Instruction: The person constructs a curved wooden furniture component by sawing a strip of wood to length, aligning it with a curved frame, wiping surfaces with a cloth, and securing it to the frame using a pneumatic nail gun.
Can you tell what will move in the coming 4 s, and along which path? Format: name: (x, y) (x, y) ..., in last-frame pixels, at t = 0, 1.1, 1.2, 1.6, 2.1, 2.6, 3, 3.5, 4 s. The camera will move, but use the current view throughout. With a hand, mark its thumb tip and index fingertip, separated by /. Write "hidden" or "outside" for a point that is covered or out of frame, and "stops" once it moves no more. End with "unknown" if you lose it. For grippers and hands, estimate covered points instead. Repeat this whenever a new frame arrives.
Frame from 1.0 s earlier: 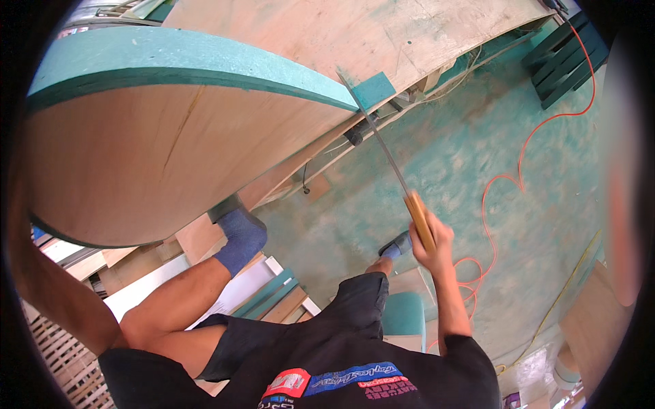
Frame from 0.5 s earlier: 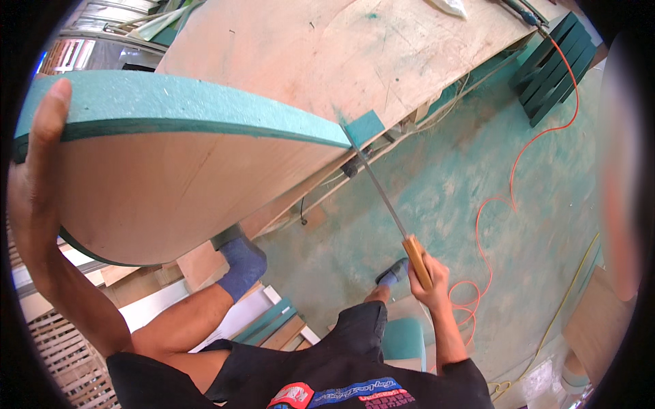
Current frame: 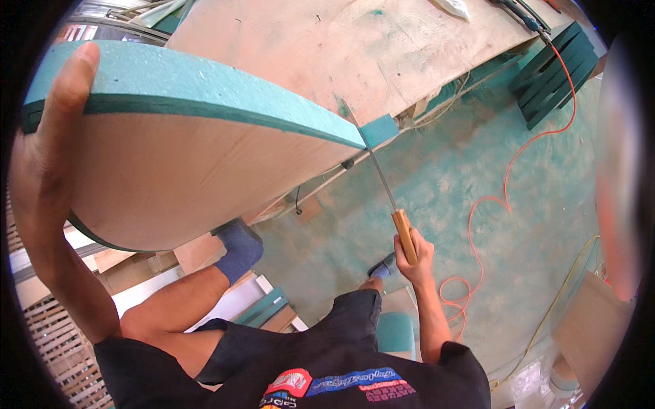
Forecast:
curved plywood panel with teal edging: (184, 153) (186, 191) (188, 191) (196, 191) (177, 167) (181, 164) (188, 187) (164, 168) (169, 161)
hand saw with wooden handle: (389, 199) (410, 209) (437, 214) (466, 256) (446, 258) (457, 259) (466, 281) (480, 289) (473, 295)
left hand: (90, 72)/(68, 71) (107, 72)/(101, 70) (108, 66)/(105, 65) (126, 4)/outside (118, 36)/(123, 25) (134, 63)/(111, 53) (105, 74)/(115, 68) (86, 120)/(78, 107) (103, 133)/(95, 120)
right hand: (397, 240)/(403, 239) (407, 242)/(414, 248) (431, 264)/(436, 271) (454, 306)/(456, 312) (439, 310)/(442, 317) (452, 309)/(454, 317) (456, 326)/(455, 331) (467, 333)/(464, 338) (463, 336)/(462, 342)

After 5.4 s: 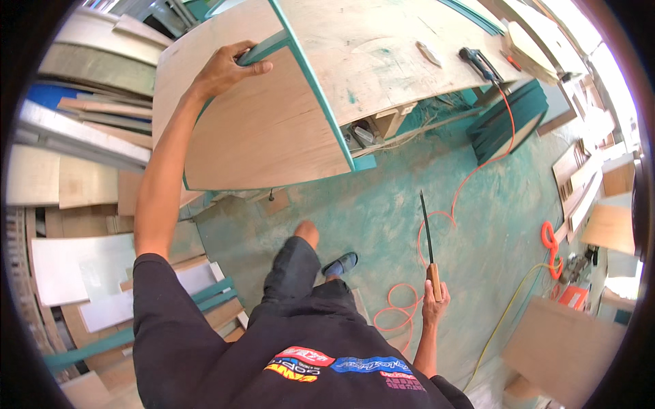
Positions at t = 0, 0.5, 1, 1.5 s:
curved plywood panel with teal edging: (268, 125) (285, 128) (288, 147) (293, 154)
hand saw with wooden handle: (430, 251) (412, 265) (391, 205) (365, 191)
left hand: (272, 68)/(260, 58) (296, 58)/(286, 60) (303, 77)/(289, 61) (323, 91)/(306, 70)
right hand: (429, 282)/(430, 291) (402, 299)/(399, 309) (390, 239)/(395, 249) (367, 212)/(381, 205)

